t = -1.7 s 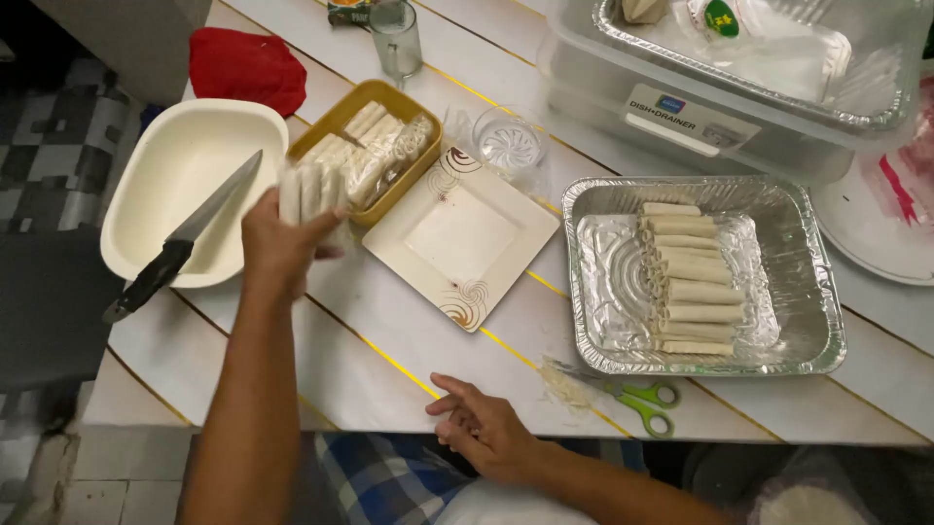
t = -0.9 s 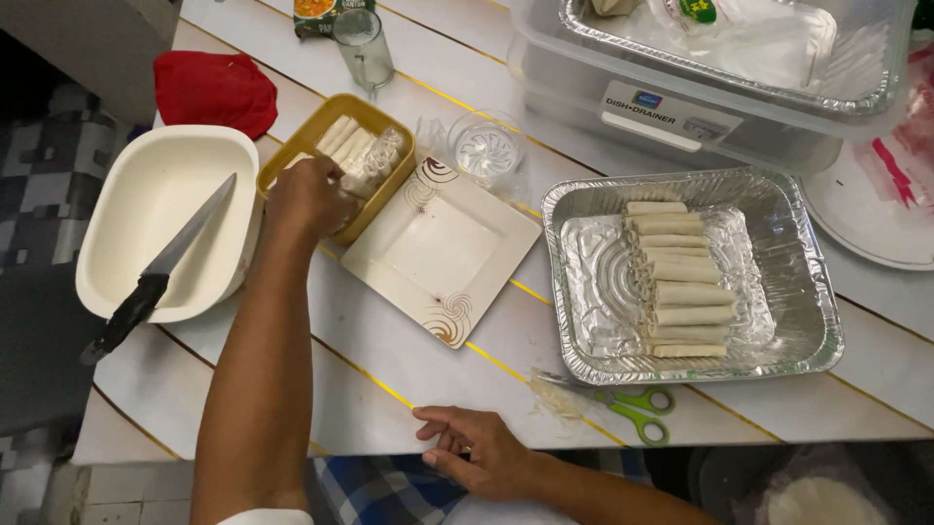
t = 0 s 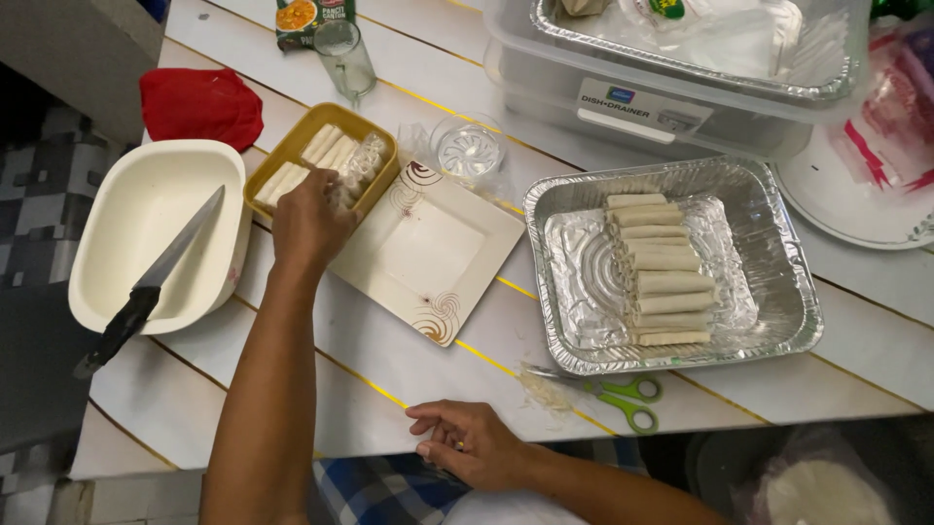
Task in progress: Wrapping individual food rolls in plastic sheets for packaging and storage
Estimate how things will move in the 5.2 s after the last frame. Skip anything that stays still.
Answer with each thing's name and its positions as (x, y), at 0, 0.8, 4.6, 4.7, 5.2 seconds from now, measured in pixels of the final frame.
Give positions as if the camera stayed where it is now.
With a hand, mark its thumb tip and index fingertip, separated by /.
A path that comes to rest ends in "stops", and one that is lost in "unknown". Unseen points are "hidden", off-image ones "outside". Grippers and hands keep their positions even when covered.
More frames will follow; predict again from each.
small clear plastic bag: hidden hidden (772, 168) (699, 236) (508, 364)
left hand: (356, 215)/(334, 178) (403, 289)/(366, 245) (472, 374)/(451, 344) (490, 345)/(472, 312) (453, 365)/(447, 354)
right hand: (423, 449)/(408, 416) (430, 459)/(418, 424) (782, 141)/(799, 115) (696, 218)/(705, 192) (537, 340)/(529, 325)

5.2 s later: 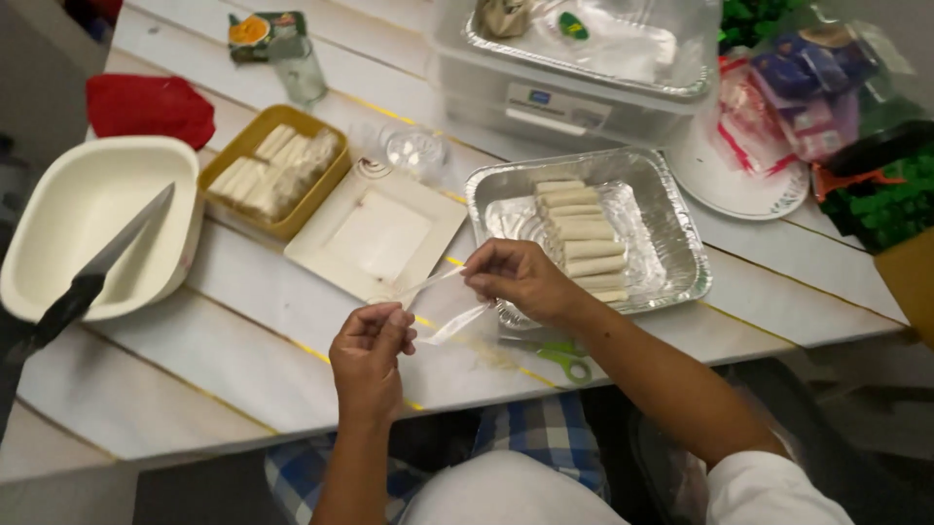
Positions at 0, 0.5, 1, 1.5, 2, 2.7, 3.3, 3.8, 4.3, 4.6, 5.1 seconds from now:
small clear plastic bag: (450, 309) (401, 353) (403, 370) (421, 408) (428, 391) (435, 383) (414, 368) (420, 368) (422, 382) stops
left hand: (401, 315)/(395, 308) (371, 330)/(353, 292) (369, 323)/(375, 330) (386, 325)/(385, 357) (391, 323)/(394, 342) (409, 337)/(410, 336) (384, 324)/(391, 350) (383, 329)/(393, 349) (405, 339)/(404, 374) (397, 338)/(404, 359) (405, 344)/(413, 361)
right hand: (472, 283)/(465, 271) (429, 362)/(414, 315) (420, 306)/(422, 334) (404, 335)/(409, 358) (419, 332)/(422, 341) (430, 322)/(427, 334) (435, 335)/(428, 319) (436, 326)/(425, 306) (417, 338)/(434, 364) (422, 339)/(419, 348) (424, 351)/(419, 346)

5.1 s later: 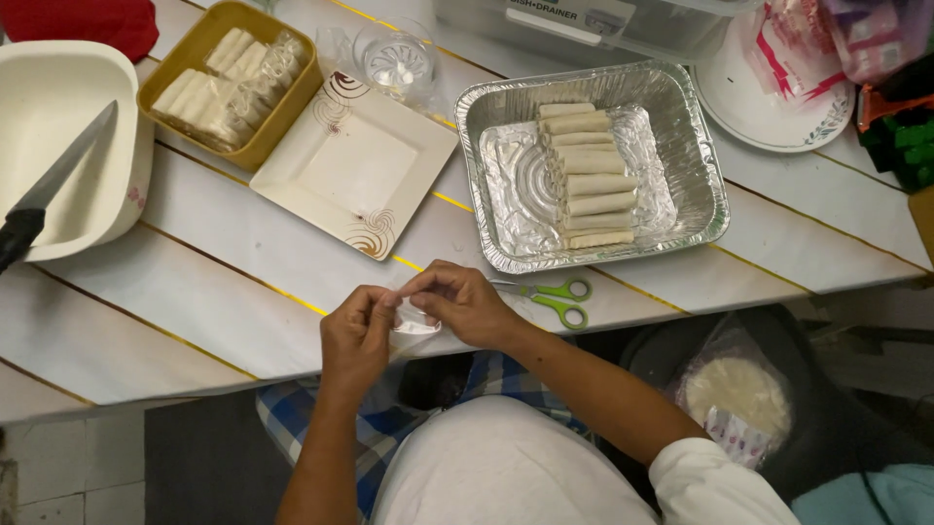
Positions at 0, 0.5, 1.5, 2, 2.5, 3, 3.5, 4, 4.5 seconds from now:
left hand: (389, 290)/(399, 307) (381, 285)/(388, 326) (375, 287)/(382, 305) (377, 287)/(388, 317) (379, 290)/(385, 338) (378, 288)/(382, 294) (379, 288)/(383, 325) (396, 286)/(398, 295) (383, 283)/(377, 326)
right hand: (410, 297)/(404, 292) (402, 293)/(406, 304) (398, 292)/(393, 290) (404, 285)/(409, 296) (404, 276)/(412, 306) (398, 283)/(392, 286) (403, 298)/(402, 300) (417, 282)/(431, 308) (407, 299)/(410, 311)

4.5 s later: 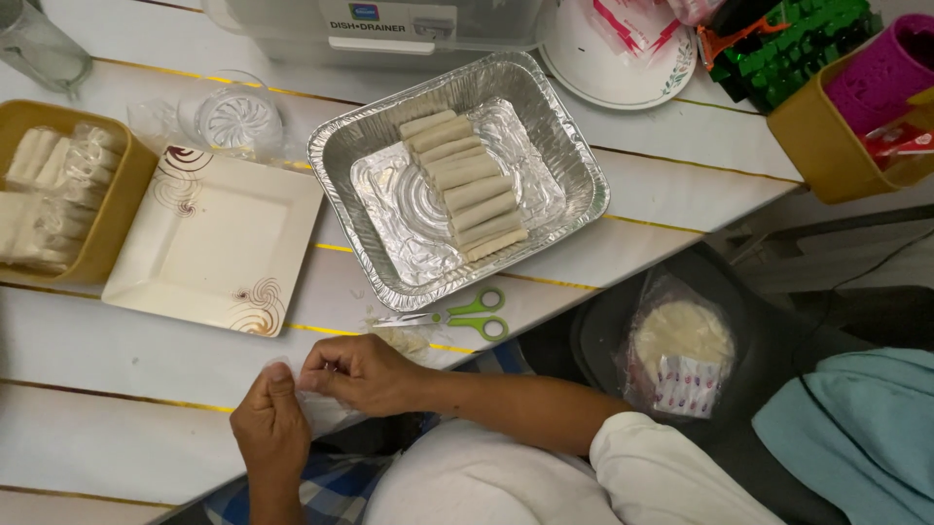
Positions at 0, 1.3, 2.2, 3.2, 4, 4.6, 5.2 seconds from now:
small clear plastic bag: (321, 405) (323, 406) (313, 400) (305, 401) (287, 402) stops
left hand: (276, 366)/(283, 413) (279, 373)/(285, 415) (286, 375)/(293, 379) (285, 390)/(285, 410) (274, 385)/(274, 418) (278, 380)/(270, 397) (270, 380)/(283, 410)
right hand: (302, 379)/(311, 389) (294, 371)/(321, 383) (304, 361)/(305, 362) (288, 372)/(292, 384) (286, 379)/(304, 394) (295, 392)/(308, 390) (291, 379)/(299, 387)

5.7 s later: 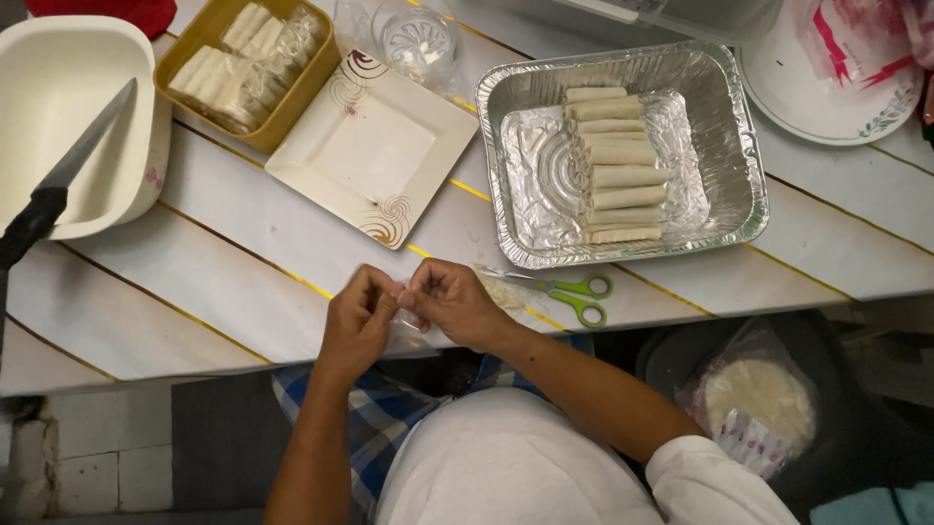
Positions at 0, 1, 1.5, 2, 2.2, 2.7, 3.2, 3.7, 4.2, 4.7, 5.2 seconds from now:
small clear plastic bag: (407, 316) (392, 313) (377, 318) (303, 299) (304, 283) (350, 311) (351, 305) (348, 309) (339, 306) (337, 316) (347, 324)
left hand: (397, 281)/(396, 301) (373, 301)/(375, 303) (376, 307)/(357, 315) (278, 284)/(256, 291) (267, 272)/(251, 290) (335, 319)/(328, 321) (322, 310)/(315, 307) (330, 307)/(318, 317) (360, 334)/(348, 337) (319, 323)/(314, 328) (347, 321)/(332, 335)
right hand: (400, 296)/(412, 299) (408, 299)/(414, 304) (372, 325)/(386, 319) (323, 303)/(341, 305) (319, 304)/(307, 314) (349, 314)/(365, 309) (364, 320)/(364, 308) (353, 335)/(359, 312) (350, 284)/(364, 277) (350, 349)/(357, 347) (366, 327)/(396, 338)

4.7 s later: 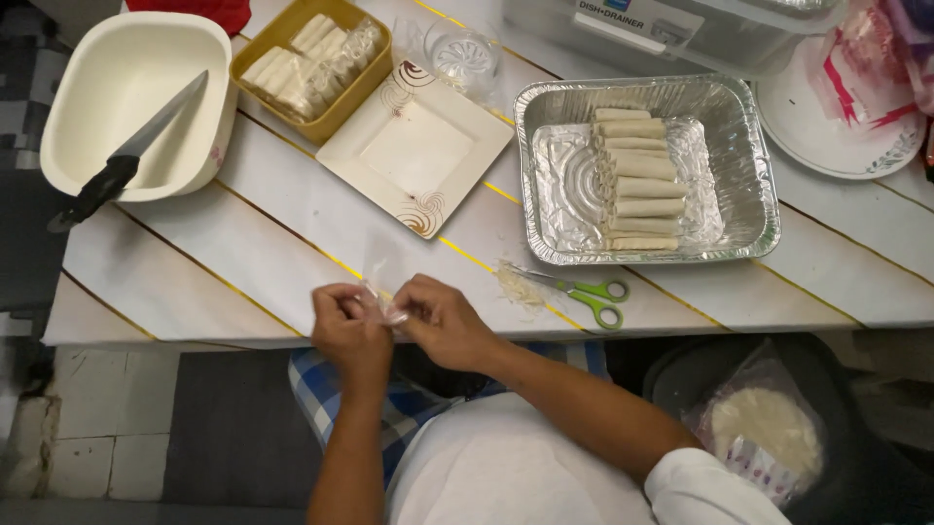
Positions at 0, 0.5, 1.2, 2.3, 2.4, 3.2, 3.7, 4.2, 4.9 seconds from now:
small clear plastic bag: (381, 289) (390, 295) (400, 299) (373, 291) (379, 293) (393, 303) (405, 296) (407, 291) (388, 287)
left hand: (361, 296)/(358, 298) (392, 290)/(379, 301) (392, 300)/(369, 298) (368, 290)/(350, 312) (376, 294)/(364, 321) (373, 323)/(376, 337) (401, 320)/(410, 326) (397, 318)/(419, 325) (403, 302)/(366, 267)
right hand: (391, 318)/(398, 317) (405, 302)/(433, 314) (398, 287)/(409, 281) (391, 333)/(396, 311) (394, 320)/(398, 305) (414, 287)/(420, 285) (414, 277)/(429, 281) (413, 268)/(429, 268) (408, 305)/(412, 312)

